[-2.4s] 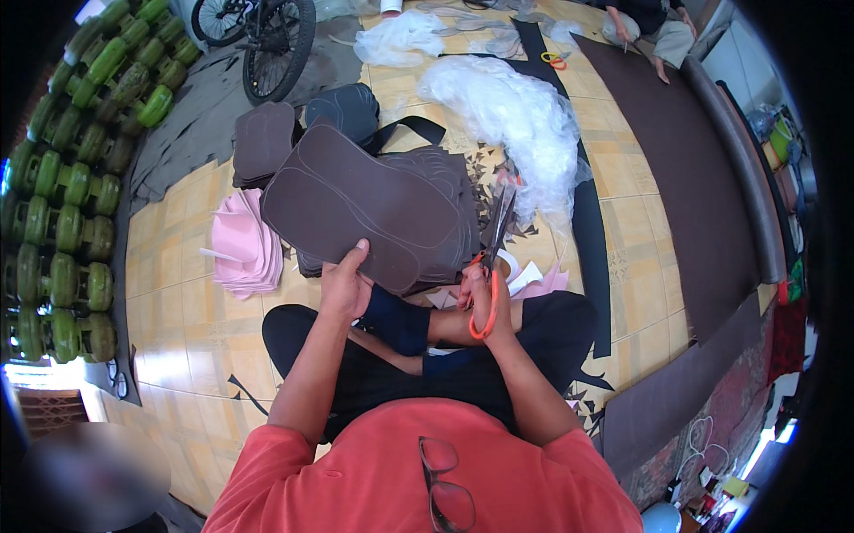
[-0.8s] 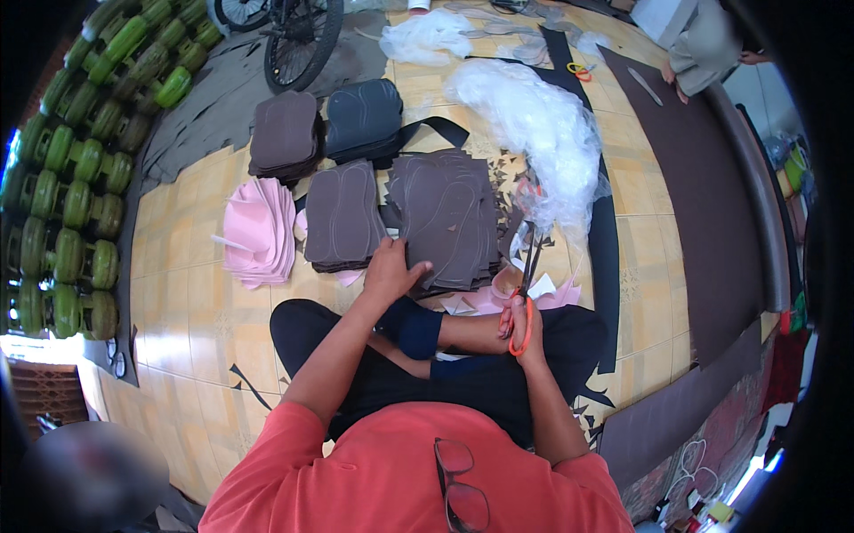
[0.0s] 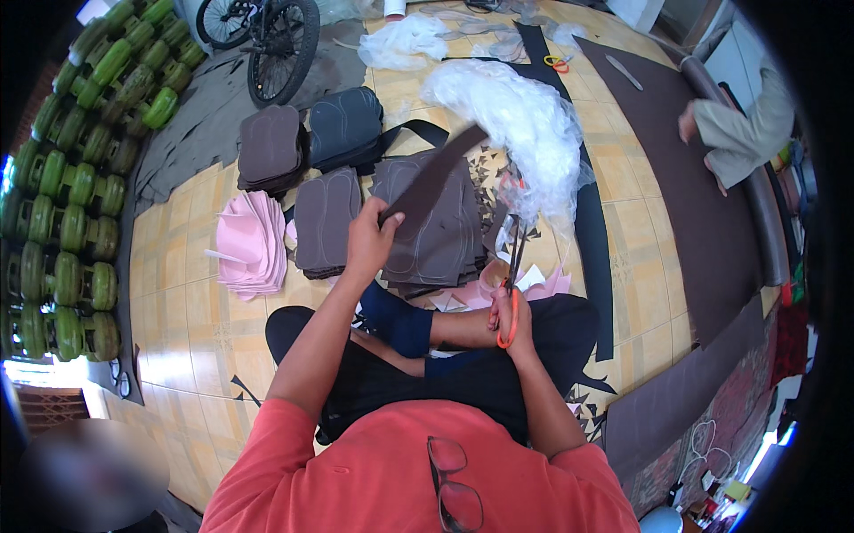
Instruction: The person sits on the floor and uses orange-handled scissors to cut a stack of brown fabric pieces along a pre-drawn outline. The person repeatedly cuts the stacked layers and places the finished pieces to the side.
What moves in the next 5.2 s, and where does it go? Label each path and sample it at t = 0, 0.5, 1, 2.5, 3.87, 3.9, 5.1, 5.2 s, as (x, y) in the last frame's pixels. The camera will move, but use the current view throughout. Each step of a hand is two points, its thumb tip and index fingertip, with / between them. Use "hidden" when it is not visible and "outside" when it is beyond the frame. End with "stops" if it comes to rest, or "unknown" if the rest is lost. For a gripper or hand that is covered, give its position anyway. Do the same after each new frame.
orange-handled scissors: (511, 284) (467, 283) (471, 284) (453, 293) (449, 289) (448, 289) (461, 310) (465, 308)
narrow brown piece with one sole outline: (430, 180) (382, 214) (379, 211) (406, 299) (372, 228) (372, 228) (374, 214) (388, 222)
left hand: (398, 221)/(385, 212) (422, 235)/(413, 215) (417, 244)/(411, 215) (405, 231)/(410, 225) (405, 245)/(392, 222) (407, 247)/(394, 224) (377, 231)/(363, 191) (388, 242)/(372, 198)
right hand: (501, 289)/(497, 303) (452, 286)/(458, 286) (458, 289)/(461, 296) (437, 293)/(444, 300) (433, 289)/(442, 288) (433, 289)/(442, 286) (441, 302)/(442, 300) (441, 303)/(452, 302)

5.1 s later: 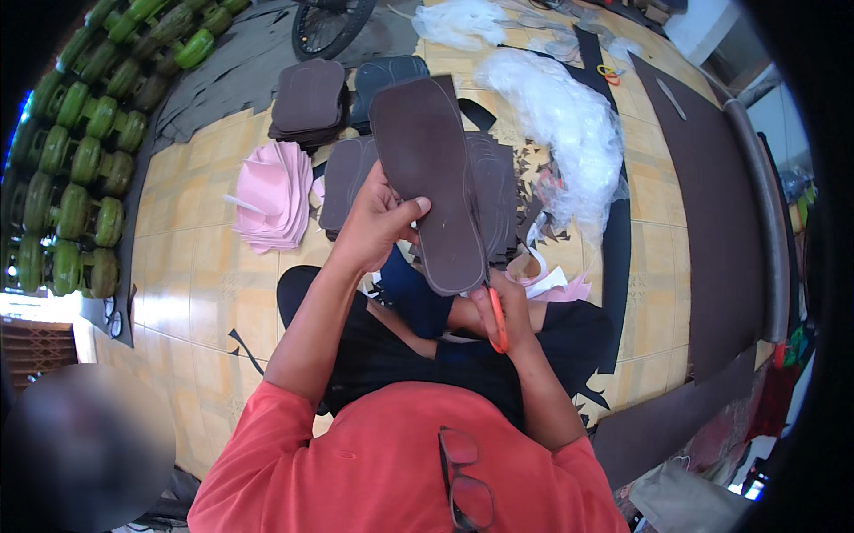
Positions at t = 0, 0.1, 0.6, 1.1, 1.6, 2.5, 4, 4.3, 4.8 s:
orange-handled scissors: (492, 298) (495, 297) (497, 329) (509, 262) (512, 268) (535, 277) (530, 277) (504, 261) (511, 254)
narrow brown piece with one sole outline: (430, 184) (449, 194) (474, 227) (474, 258) (467, 272) (350, 182) (378, 186) stops
brown sheet with two sole outlines: (490, 191) (490, 191) (490, 191) (490, 191) (490, 191) (490, 191) (422, 150) (410, 172) (403, 174)
left hand: (428, 202)/(418, 158) (437, 216)/(426, 167) (462, 248)/(450, 205) (445, 272)/(444, 222) (442, 284)/(452, 241) (372, 217)/(338, 205) (435, 201)/(427, 178) (429, 227)/(419, 194) (422, 229)/(415, 199)
right hand: (475, 287)/(474, 285) (473, 288)/(483, 289) (475, 275)/(473, 261) (495, 260)/(503, 258) (497, 265)/(500, 278) (528, 280)/(520, 301) (522, 277)/(514, 292) (491, 260)/(495, 264) (499, 253)/(496, 256)

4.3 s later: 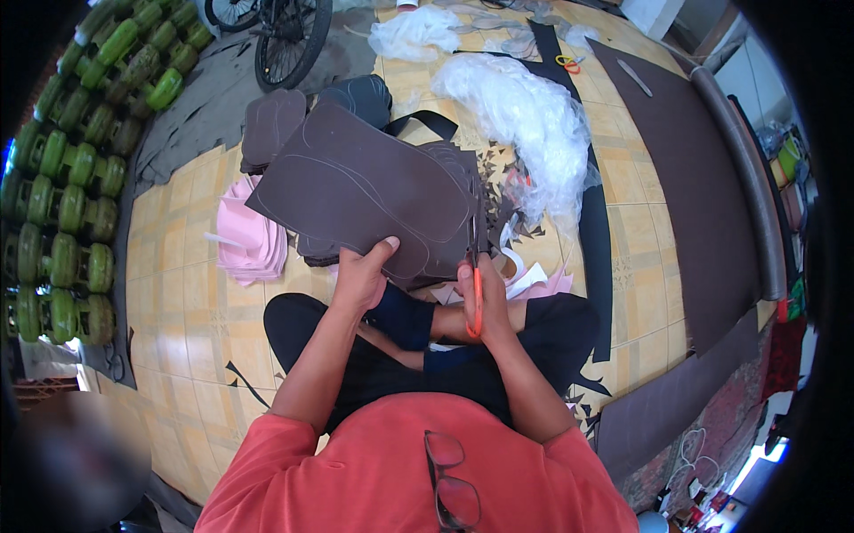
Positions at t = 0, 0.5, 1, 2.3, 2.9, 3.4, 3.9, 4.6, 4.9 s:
orange-handled scissors: (475, 266) (480, 259) (476, 264) (494, 259) (510, 246) (477, 265) (480, 269) (486, 268) (479, 257)
brown sheet with two sole outlines: (363, 195) (355, 197) (352, 199) (407, 266) (404, 293) (362, 212) (361, 209) (365, 217) (400, 254)
left hand: (395, 243)/(382, 212) (388, 246)/(378, 217) (385, 245)/(376, 217) (377, 290)/(386, 264) (368, 295)/(384, 281) (391, 254)/(385, 231) (379, 257)/(376, 233) (358, 245)/(361, 227) (379, 272)/(382, 249)
right hand: (461, 267)/(468, 271) (466, 260)/(467, 263) (462, 266)/(461, 269) (478, 258)/(485, 262) (487, 258)/(484, 258) (456, 274)/(455, 280) (460, 271)/(474, 265) (474, 274)/(475, 285) (464, 260)/(476, 266)

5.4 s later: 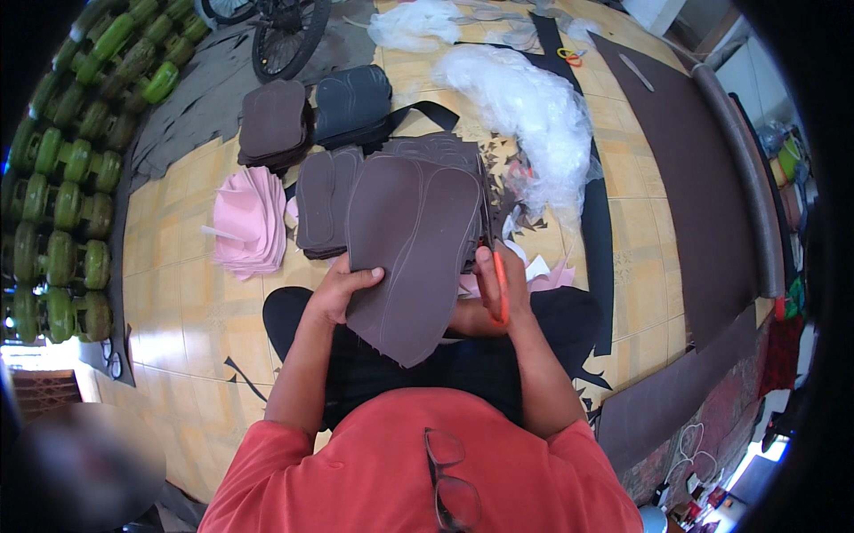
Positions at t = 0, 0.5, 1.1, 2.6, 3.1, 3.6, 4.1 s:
orange-handled scissors: (494, 249) (526, 274) (516, 270) (480, 259) (494, 261) (495, 252) (500, 243)
brown sheet with two sole outlines: (410, 256) (330, 189) (333, 198) hidden hidden (322, 194) (322, 194)
brown sheet with two sole outlines: (435, 162) (435, 162) (435, 162) (365, 190) (369, 202) (413, 259) (388, 269)
left hand: (381, 273)/(386, 249) (321, 207)/(321, 203) (330, 235)/(301, 218) (390, 240)/(382, 212) (363, 238)/(362, 212) (377, 288)/(384, 256) (351, 288)/(364, 261)
right hand: (477, 251)/(479, 263) (522, 275)/(513, 298) (510, 271)/(505, 292) (463, 262)/(476, 263) (477, 265)/(478, 273) (477, 250)/(489, 252) (486, 253)/(487, 272)

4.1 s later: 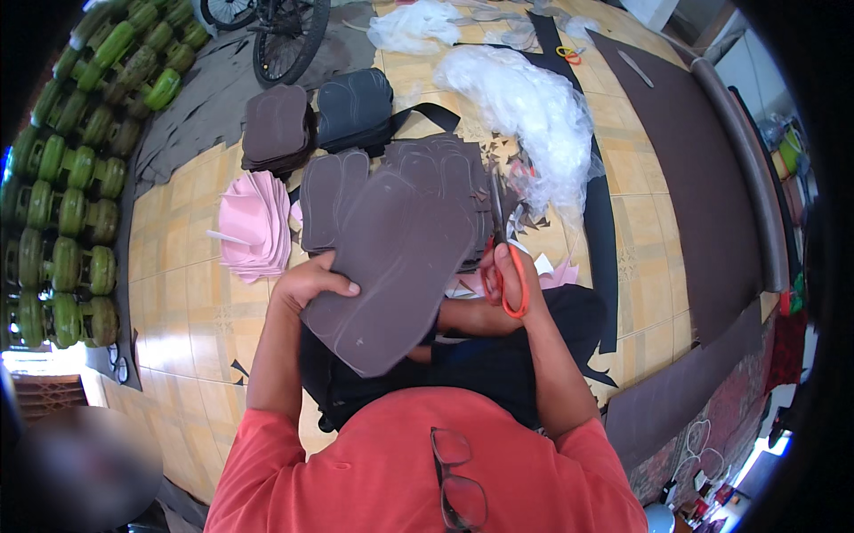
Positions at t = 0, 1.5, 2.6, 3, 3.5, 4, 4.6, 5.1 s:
orange-handled scissors: (503, 243) (482, 258) (488, 255) (491, 258) (523, 266) (512, 266) stops
brown sheet with two sole outlines: (391, 269) (366, 212) (407, 268) (369, 260) (332, 201) stops
brown sheet with two sole outlines: (438, 167) (438, 167) (438, 167) (438, 167) (438, 167) (438, 167) (442, 196) (458, 189)
left hand: (355, 289)/(368, 262) (382, 258)/(380, 241) (383, 275)/(388, 255) (348, 261)/(355, 243) (314, 217)/(292, 214) (342, 233)/(309, 214) (422, 238)/(399, 223) (406, 208)/(396, 200)
right hand: (490, 252)/(491, 271) (470, 262)/(475, 258) (469, 255)/(481, 258) (479, 265)/(493, 278) (520, 270)/(513, 295) (510, 268)/(505, 292) stops

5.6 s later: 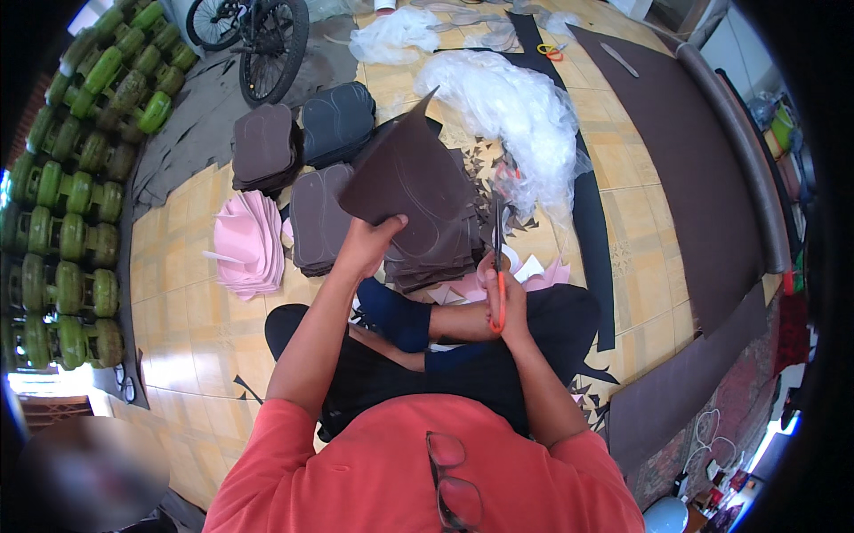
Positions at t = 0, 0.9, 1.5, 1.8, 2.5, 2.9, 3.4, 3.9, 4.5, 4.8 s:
orange-handled scissors: (498, 268) (474, 267) (468, 269) (470, 269) (466, 268) (475, 263) (482, 258) (478, 260) stops
brown sheet with two sole outlines: (407, 180) (327, 226) (313, 216) (314, 220) (318, 219) (328, 228) (373, 281) (342, 287) (341, 238) (300, 222)
left hand: (403, 216)/(398, 196) (379, 264)/(374, 237) (359, 243)/(358, 221) (359, 244)/(359, 222) (360, 243)/(357, 222) (362, 251)/(360, 230) (375, 295)/(379, 264) (353, 296)/(367, 266) (411, 287)/(402, 253) (361, 252)/(357, 230)
right hand: (488, 273)/(487, 284) (457, 270)/(470, 264) (454, 274)/(459, 278) (460, 272)/(459, 284) (453, 271)/(455, 270) (461, 266)/(468, 274) (464, 261)/(478, 265) (472, 267)/(479, 293) (445, 279)/(447, 276) (459, 270)/(463, 273)

